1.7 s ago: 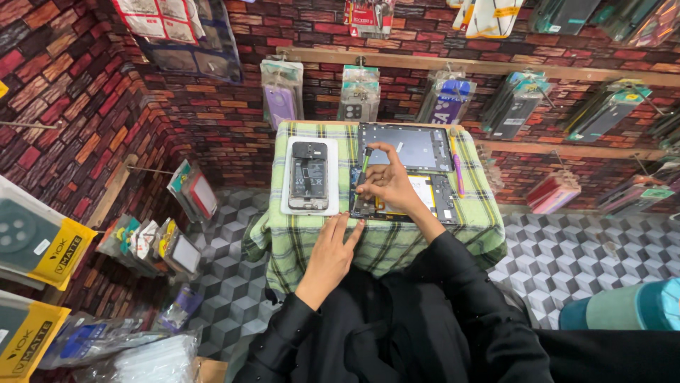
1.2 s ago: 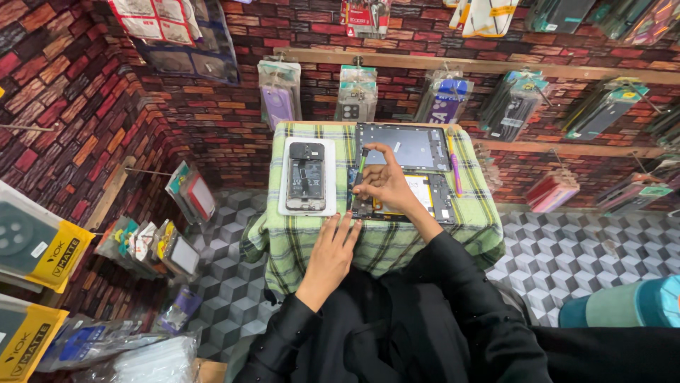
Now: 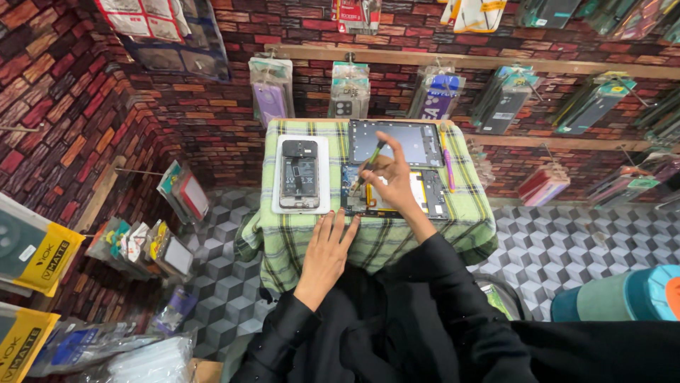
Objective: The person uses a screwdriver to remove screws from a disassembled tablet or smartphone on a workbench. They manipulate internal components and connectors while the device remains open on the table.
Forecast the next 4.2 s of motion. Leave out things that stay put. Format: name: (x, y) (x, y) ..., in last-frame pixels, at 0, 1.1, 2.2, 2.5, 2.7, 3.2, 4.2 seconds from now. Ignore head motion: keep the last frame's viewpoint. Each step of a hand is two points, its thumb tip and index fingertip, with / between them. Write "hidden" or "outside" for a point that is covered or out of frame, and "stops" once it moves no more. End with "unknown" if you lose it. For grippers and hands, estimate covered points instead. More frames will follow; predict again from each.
green and black precision screwdriver: (368, 165) (355, 177) (358, 177) (358, 178) (359, 178) (359, 178) (350, 189)
right hand: (364, 171)/(383, 132) (353, 187)/(361, 143) (356, 186)/(363, 149) (357, 186)/(364, 148) (356, 186)/(364, 148) (357, 186)/(364, 148) (352, 194)/(360, 159)

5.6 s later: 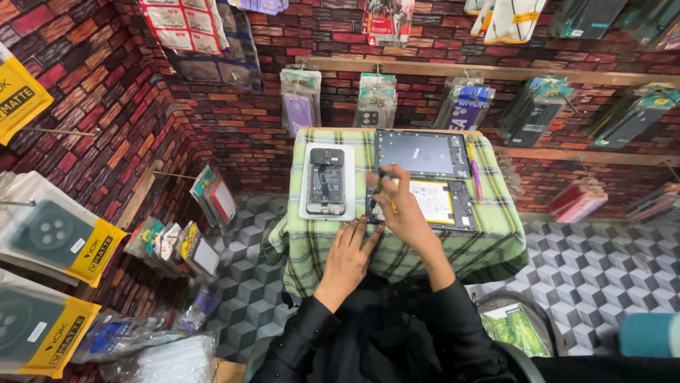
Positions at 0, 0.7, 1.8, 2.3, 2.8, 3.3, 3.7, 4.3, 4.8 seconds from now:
green and black precision screwdriver: (376, 193) (377, 199) (367, 205) (376, 203) (376, 198) (385, 195) (398, 198) (453, 157) (441, 153)
left hand: (362, 252)/(379, 224) (363, 251)/(370, 221) (366, 250)/(367, 232) (362, 253)/(366, 224) stops
right hand: (372, 198)/(387, 172) (379, 196)/(391, 177) (360, 208)/(365, 198) (380, 206)/(389, 182) (369, 203)/(386, 175) (376, 201)/(402, 174) (390, 197)/(423, 176) (450, 151)/(475, 147) (431, 158)/(464, 139)

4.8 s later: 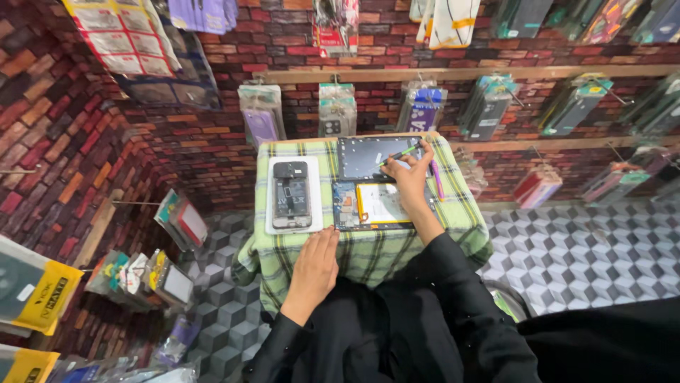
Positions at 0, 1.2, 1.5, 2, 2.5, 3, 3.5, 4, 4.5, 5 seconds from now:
green and black precision screwdriver: (399, 156) (380, 159) (379, 159) (376, 164) (372, 191) (368, 193) stops
left hand: (332, 259)/(334, 230) (331, 256)/(347, 224) (331, 256)/(348, 224) (331, 256)/(349, 225) (335, 255)/(346, 226) (338, 256)/(346, 225) (340, 255)/(347, 221) (335, 256)/(345, 223) stops
right hand: (390, 162)/(418, 141) (379, 164)/(402, 137) (379, 164)/(402, 137) (374, 172)/(399, 139) (369, 200)/(388, 161) stops

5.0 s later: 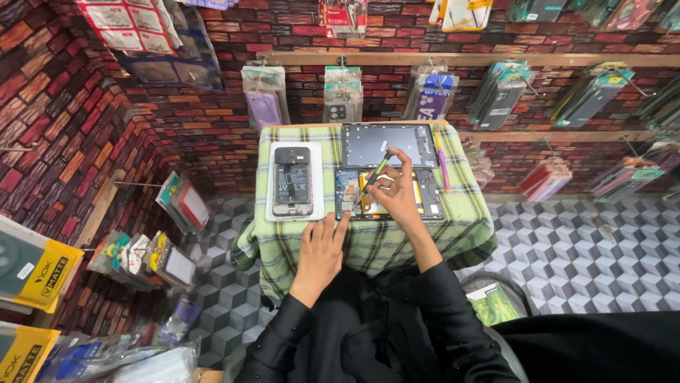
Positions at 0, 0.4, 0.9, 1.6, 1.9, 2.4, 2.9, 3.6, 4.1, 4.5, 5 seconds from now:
green and black precision screwdriver: (371, 181) (370, 181) (372, 180) (371, 182) (370, 182) (371, 180) (371, 181) (371, 181) (372, 180) (369, 177) (355, 187)
right hand: (369, 188)/(389, 150) (370, 187)/(389, 147) (368, 185)/(389, 148) (368, 186)/(388, 149) (367, 186)/(389, 148) (368, 187)/(390, 148) (366, 188)/(388, 149) (367, 187)/(390, 149) (368, 187)/(390, 149) (362, 187)/(382, 146) (348, 191)/(358, 166)

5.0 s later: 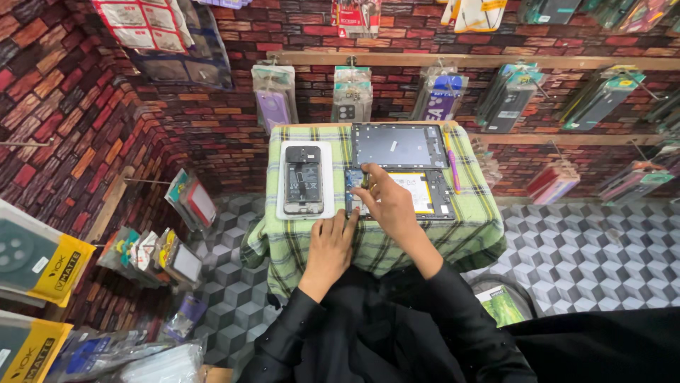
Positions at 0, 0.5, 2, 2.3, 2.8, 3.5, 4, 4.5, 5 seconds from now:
green and black precision screwdriver: (363, 187) (367, 185) (379, 181) (380, 181) (378, 182) (370, 185) (377, 181) (372, 185) (361, 185)
right hand: (357, 191)/(367, 166) (358, 190)/(377, 160) (385, 174)/(400, 151) (384, 175)/(399, 151) (379, 181)/(392, 154) (363, 190)/(380, 160) (373, 187)/(393, 159) (366, 188)/(383, 158) (357, 193)/(366, 162)

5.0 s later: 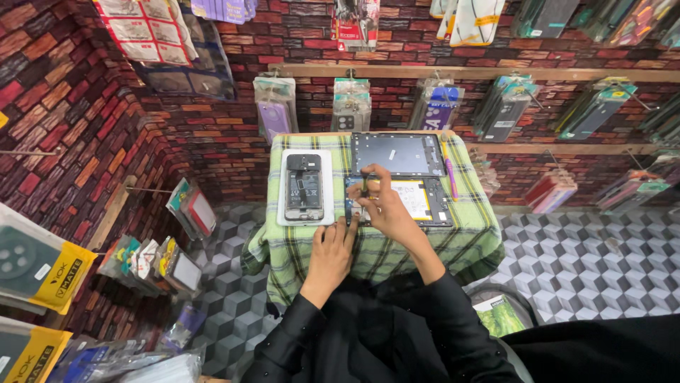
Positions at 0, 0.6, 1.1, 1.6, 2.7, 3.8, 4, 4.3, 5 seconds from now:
green and black precision screwdriver: (361, 191) (366, 190) (385, 191) (386, 191) (390, 188) (464, 143) (469, 152) (461, 160) (457, 158)
right hand: (358, 199)/(367, 169) (361, 199)/(375, 166) (380, 196)/(405, 167) (380, 196)/(402, 166) (391, 188)/(415, 162) (451, 146)/(494, 129) (460, 157)/(497, 132) (450, 167)/(479, 139) (448, 164)/(476, 136)

